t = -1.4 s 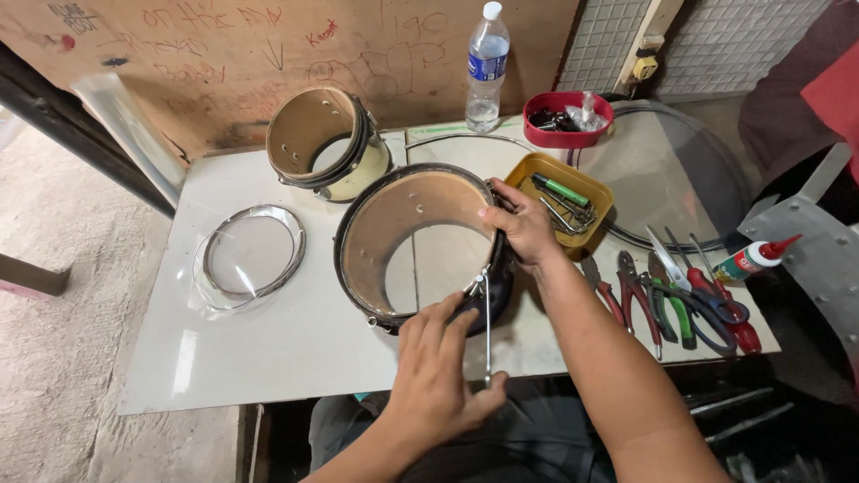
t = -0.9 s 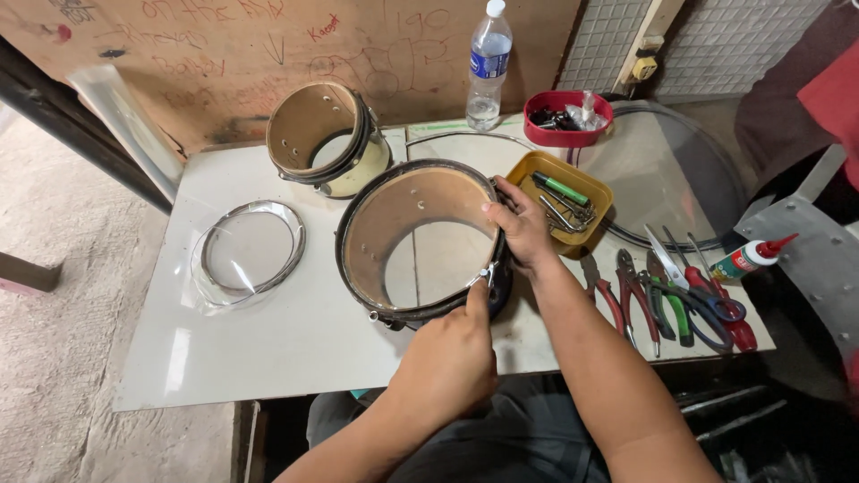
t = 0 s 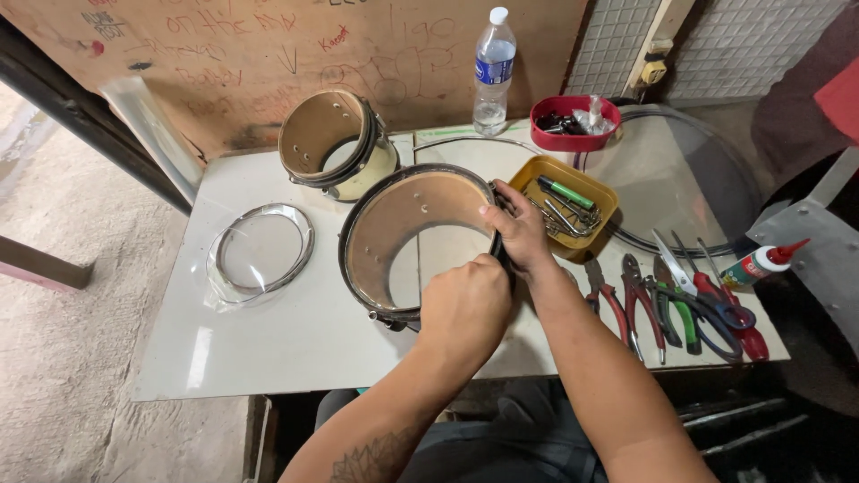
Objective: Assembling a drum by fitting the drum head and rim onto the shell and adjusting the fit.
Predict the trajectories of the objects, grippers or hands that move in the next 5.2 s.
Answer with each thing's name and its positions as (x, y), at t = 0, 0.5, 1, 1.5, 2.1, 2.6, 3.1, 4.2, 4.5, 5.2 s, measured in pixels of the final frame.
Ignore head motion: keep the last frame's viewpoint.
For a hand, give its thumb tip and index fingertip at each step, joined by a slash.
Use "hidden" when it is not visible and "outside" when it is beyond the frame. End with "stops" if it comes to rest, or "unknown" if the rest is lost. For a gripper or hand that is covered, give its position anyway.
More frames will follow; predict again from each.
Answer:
slim metal wrench: hidden hidden hidden hidden hidden hidden (373, 340) (344, 312) (354, 289) (367, 305)
left hand: (476, 289)/(478, 288) (480, 278)/(471, 272) (362, 323)/(355, 325) (359, 320)/(355, 326) (372, 316)/(361, 319) (364, 316)/(362, 317) (384, 369)/(363, 323) (309, 301)/(294, 290) (335, 257)/(327, 246) (459, 306)/(440, 280)
right hand: (475, 212)/(493, 182) (480, 212)/(494, 183) (484, 212)/(498, 182) (485, 212)/(497, 182) (487, 211)/(499, 180) (487, 212)/(499, 181) (491, 206)/(500, 180) (473, 269)/(505, 214) (472, 267)/(502, 209) (470, 260)/(501, 211)

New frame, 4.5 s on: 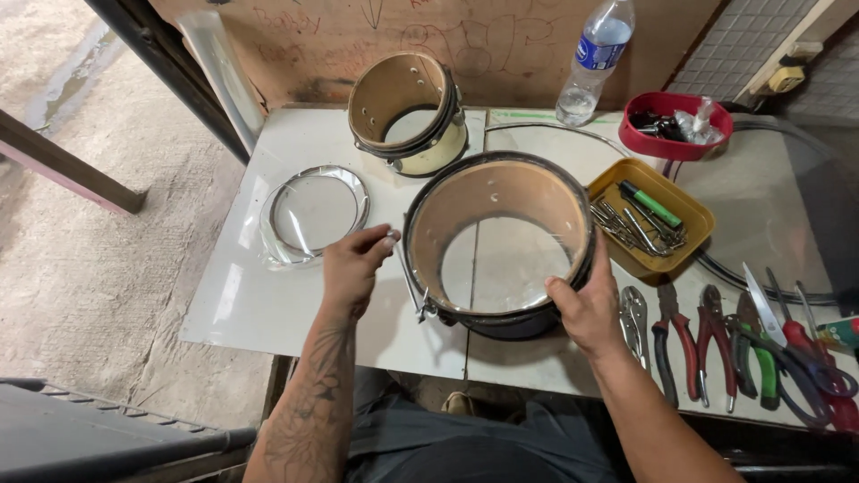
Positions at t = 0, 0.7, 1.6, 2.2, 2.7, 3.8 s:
slim metal wrench: (408, 275) (430, 303) (407, 349) (395, 310) (420, 316) (369, 242)
left hand: (394, 240)/(386, 226) (530, 322)/(513, 290) (386, 389)/(366, 349) (367, 328)/(406, 285) (426, 322)/(434, 306) (372, 249)/(370, 233)
right hand: (545, 278)/(586, 219) (542, 270)/(584, 220) (550, 279)/(586, 221) (550, 272)/(593, 222) (550, 271)/(586, 216) (551, 251)/(566, 198)

